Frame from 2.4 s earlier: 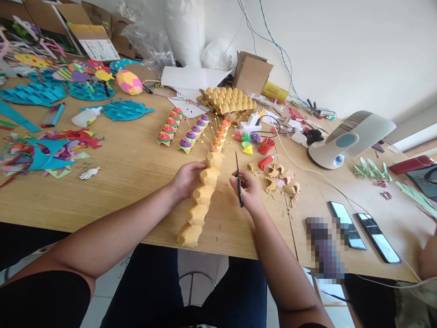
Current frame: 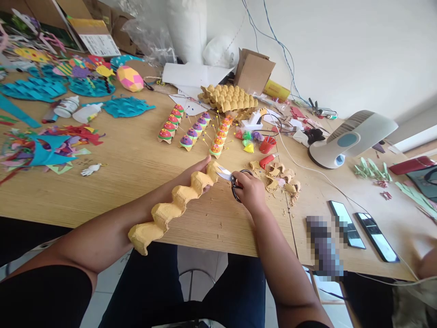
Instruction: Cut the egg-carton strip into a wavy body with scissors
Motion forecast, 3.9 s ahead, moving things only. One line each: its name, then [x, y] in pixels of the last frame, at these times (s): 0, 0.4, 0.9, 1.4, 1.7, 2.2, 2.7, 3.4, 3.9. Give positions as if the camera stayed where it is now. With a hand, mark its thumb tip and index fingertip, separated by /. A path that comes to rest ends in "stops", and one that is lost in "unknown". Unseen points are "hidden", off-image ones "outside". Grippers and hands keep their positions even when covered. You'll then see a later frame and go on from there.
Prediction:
yellow egg-carton strip: [179, 201] [179, 200] [179, 200] [178, 201] [180, 201] [194, 206] [208, 202] [213, 207] [212, 205]
black-handled scissors: [231, 179] [232, 179] [232, 179] [238, 178] [235, 182] [240, 180] [236, 181] [238, 179] [240, 177]
left hand: [212, 156]/[214, 170] [213, 156]/[214, 170] [213, 155]/[214, 170] [211, 157]/[214, 170] [211, 157]/[213, 172] [216, 160]/[221, 173] [213, 157]/[222, 165] [218, 163]/[229, 169] [217, 162]/[228, 168]
right hand: [236, 183]/[230, 176] [237, 184]/[230, 176] [237, 184]/[230, 177] [230, 179]/[233, 176] [226, 182]/[231, 176] [229, 177]/[231, 175] [228, 179]/[228, 183] [233, 175]/[227, 173] [235, 173]/[229, 172]

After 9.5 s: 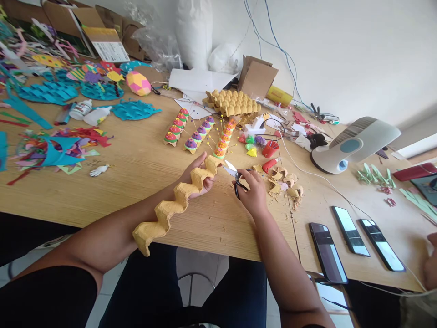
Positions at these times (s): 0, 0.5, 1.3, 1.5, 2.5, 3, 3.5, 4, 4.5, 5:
left hand: [207, 154]/[216, 162] [206, 154]/[215, 162] [206, 153]/[215, 162] [206, 154]/[215, 162] [212, 157]/[215, 166] [212, 157]/[215, 167] [213, 158]/[216, 168] [214, 159]/[216, 170] stops
right hand: [235, 181]/[235, 172] [235, 181]/[235, 172] [235, 181]/[235, 172] [234, 182]/[234, 173] [229, 184]/[232, 174] [230, 185]/[231, 175] [233, 185]/[232, 180] [229, 185]/[234, 178] [229, 187]/[233, 181] [230, 185]/[235, 182]

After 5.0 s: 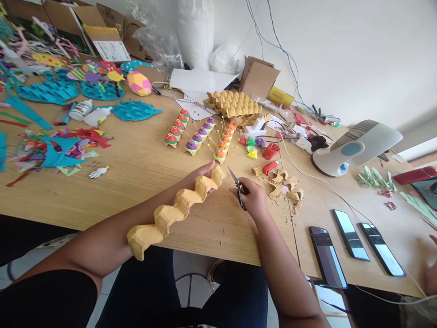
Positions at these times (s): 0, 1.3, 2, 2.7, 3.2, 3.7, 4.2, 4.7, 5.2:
yellow egg-carton strip: [180, 205] [188, 208] [182, 207] [190, 209] [189, 208] [186, 206] [202, 210] [199, 209] [196, 208]
left hand: [214, 162]/[216, 176] [213, 159]/[222, 168] [210, 159]/[220, 168] [214, 159]/[220, 171] [212, 157]/[217, 171] [213, 158]/[217, 170] [219, 164]/[223, 177] [219, 163]/[224, 176] [216, 164]/[224, 172]

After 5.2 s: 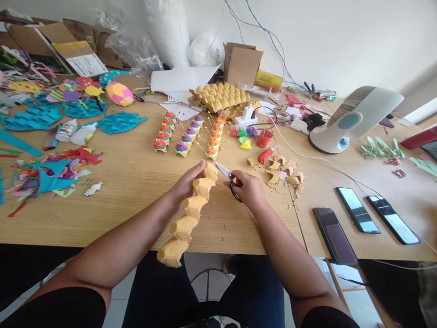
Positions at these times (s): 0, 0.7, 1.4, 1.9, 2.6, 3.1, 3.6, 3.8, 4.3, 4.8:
yellow egg-carton strip: [192, 209] [208, 210] [207, 208] [208, 208] [210, 210] [212, 215] [217, 207] [219, 203] [219, 204] [218, 198]
black-handled scissors: [230, 178] [231, 179] [229, 178] [231, 180] [238, 177] [238, 177] [249, 172] stops
left hand: [205, 161]/[215, 168] [210, 163]/[215, 166] [205, 156]/[216, 166] [207, 159]/[212, 164] [209, 164]/[213, 165] [218, 173]/[218, 169] [221, 174]/[227, 172] [223, 179]/[225, 172] [223, 179]/[224, 172] [220, 176]/[220, 168]
right hand: [224, 181]/[229, 178] [223, 181]/[227, 174] [225, 182]/[228, 179] [223, 183]/[228, 177] [225, 177]/[232, 177] [222, 183]/[231, 176] [233, 172]/[243, 168] [234, 171]/[242, 168] [231, 172]/[238, 169] [233, 171]/[239, 168]

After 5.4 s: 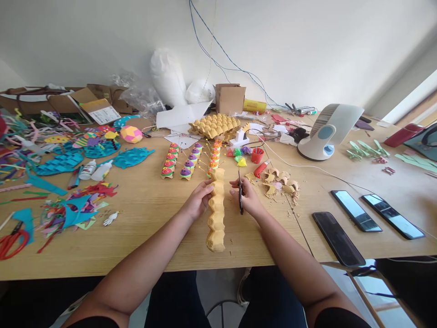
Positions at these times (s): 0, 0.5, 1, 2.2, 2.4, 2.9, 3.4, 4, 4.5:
yellow egg-carton strip: [216, 208] [209, 203] [207, 203] [185, 200] [184, 200] stops
black-handled scissors: [240, 192] [232, 193] [228, 195] [230, 190] stops
left hand: [214, 187]/[214, 182] [204, 181]/[209, 183] [201, 182]/[206, 182] [206, 183]/[205, 186] stops
right hand: [229, 192]/[235, 185] [225, 197]/[227, 190] [222, 201]/[224, 193] [227, 194]/[230, 185] [228, 194]/[230, 186] [227, 194]/[230, 187] [227, 194]/[230, 189] stops

